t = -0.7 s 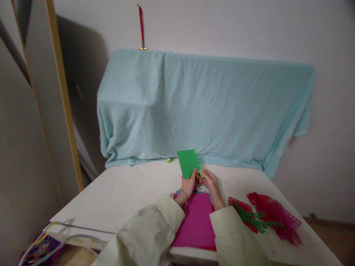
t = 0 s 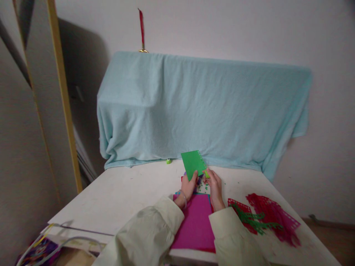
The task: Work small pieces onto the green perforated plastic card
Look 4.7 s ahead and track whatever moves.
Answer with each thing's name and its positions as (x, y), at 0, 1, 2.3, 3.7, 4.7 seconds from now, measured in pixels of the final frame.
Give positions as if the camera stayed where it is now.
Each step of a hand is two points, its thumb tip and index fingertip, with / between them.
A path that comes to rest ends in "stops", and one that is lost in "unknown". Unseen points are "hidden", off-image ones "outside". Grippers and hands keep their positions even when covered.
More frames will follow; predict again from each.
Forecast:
right hand: (209, 171)/(205, 171) (199, 174)/(198, 173) (198, 175)/(198, 175) (201, 173)/(201, 178) (203, 172)/(204, 177)

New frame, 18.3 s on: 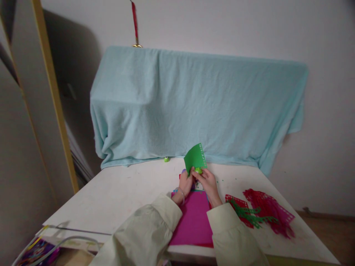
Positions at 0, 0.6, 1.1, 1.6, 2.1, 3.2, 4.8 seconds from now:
small lime green craft punch: (199, 171) (200, 170) (201, 170) (202, 170) (201, 171) (202, 171) (205, 176)
right hand: (195, 173)/(197, 170) (198, 171)/(199, 169) (199, 170)/(200, 173) (199, 170)/(200, 173) (199, 170)/(200, 174) (200, 170)/(200, 176) (206, 168)/(201, 173)

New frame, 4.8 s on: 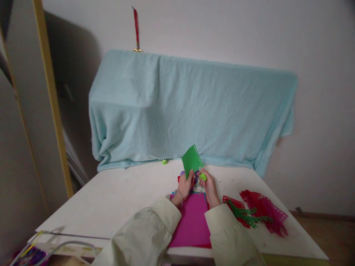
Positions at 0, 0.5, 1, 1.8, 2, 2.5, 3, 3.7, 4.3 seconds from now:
small lime green craft punch: (203, 177) (204, 177) (206, 176) (200, 173) (201, 169) (197, 171) stops

